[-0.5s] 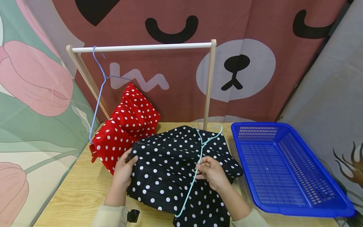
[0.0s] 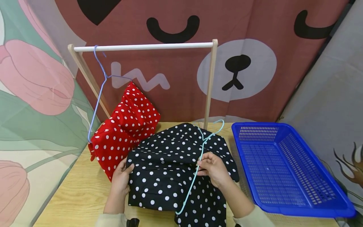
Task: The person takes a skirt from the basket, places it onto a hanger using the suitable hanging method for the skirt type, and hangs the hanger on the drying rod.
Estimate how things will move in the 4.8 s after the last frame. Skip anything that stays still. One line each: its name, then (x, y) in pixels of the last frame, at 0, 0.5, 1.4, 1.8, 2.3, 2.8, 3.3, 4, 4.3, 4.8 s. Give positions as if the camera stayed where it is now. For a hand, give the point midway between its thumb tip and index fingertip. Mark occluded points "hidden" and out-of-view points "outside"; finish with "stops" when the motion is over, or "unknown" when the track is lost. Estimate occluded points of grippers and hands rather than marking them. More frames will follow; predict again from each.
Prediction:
black polka-dot skirt: (181, 172) (184, 174) (190, 176) (191, 174) (192, 175) (190, 174) (184, 169) (185, 161) (182, 156) (179, 141)
mint green hanger: (203, 147) (197, 142) (187, 135) (186, 134) (185, 132) (185, 130) (175, 124) (173, 115) (170, 109) (165, 96)
left hand: (133, 160) (138, 171) (154, 181) (170, 179) (179, 185) (178, 179) (171, 169) (168, 155) (166, 150) (162, 138)
right hand: (200, 162) (193, 158) (185, 152) (184, 151) (184, 149) (182, 146) (191, 134) (209, 108) (212, 102) (211, 94)

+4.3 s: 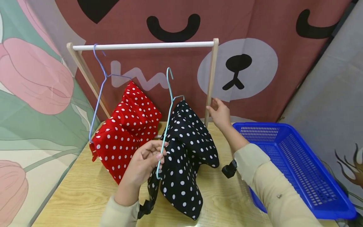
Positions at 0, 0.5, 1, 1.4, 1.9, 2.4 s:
black polka-dot skirt: (183, 156) (179, 141) (182, 140) (179, 134) (178, 131) (179, 127)
mint green hanger: (171, 108) (165, 96) (167, 93) (170, 85) (171, 81) (173, 75)
left hand: (166, 150) (162, 138) (162, 132) (161, 126) (161, 120) (163, 113)
right hand: (213, 101) (212, 93) (211, 89) (210, 90) (210, 92) (211, 93)

